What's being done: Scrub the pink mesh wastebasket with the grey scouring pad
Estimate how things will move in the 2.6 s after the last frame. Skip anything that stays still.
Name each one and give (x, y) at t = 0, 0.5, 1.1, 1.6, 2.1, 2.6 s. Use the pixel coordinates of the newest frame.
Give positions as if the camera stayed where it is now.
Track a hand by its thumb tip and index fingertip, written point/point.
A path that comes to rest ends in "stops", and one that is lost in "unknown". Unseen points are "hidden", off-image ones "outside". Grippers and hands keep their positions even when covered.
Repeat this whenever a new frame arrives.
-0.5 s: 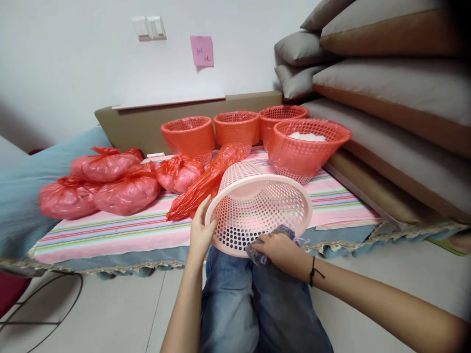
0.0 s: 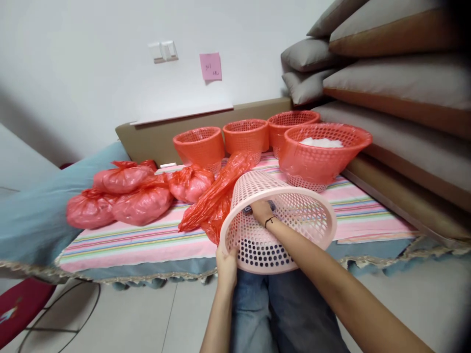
grey scouring pad: (259, 208) (256, 230) (270, 271) (277, 253) (267, 203) (254, 223)
left hand: (239, 244)/(229, 223) (237, 246)/(228, 226) (238, 244)/(232, 222) (232, 231)/(218, 210) (236, 239)/(232, 225) (235, 242)/(230, 224)
right hand: (247, 212)/(248, 204) (257, 228)/(249, 226) (270, 278)/(258, 275) (279, 253)/(264, 251) (245, 207)/(245, 199) (258, 226)/(248, 220)

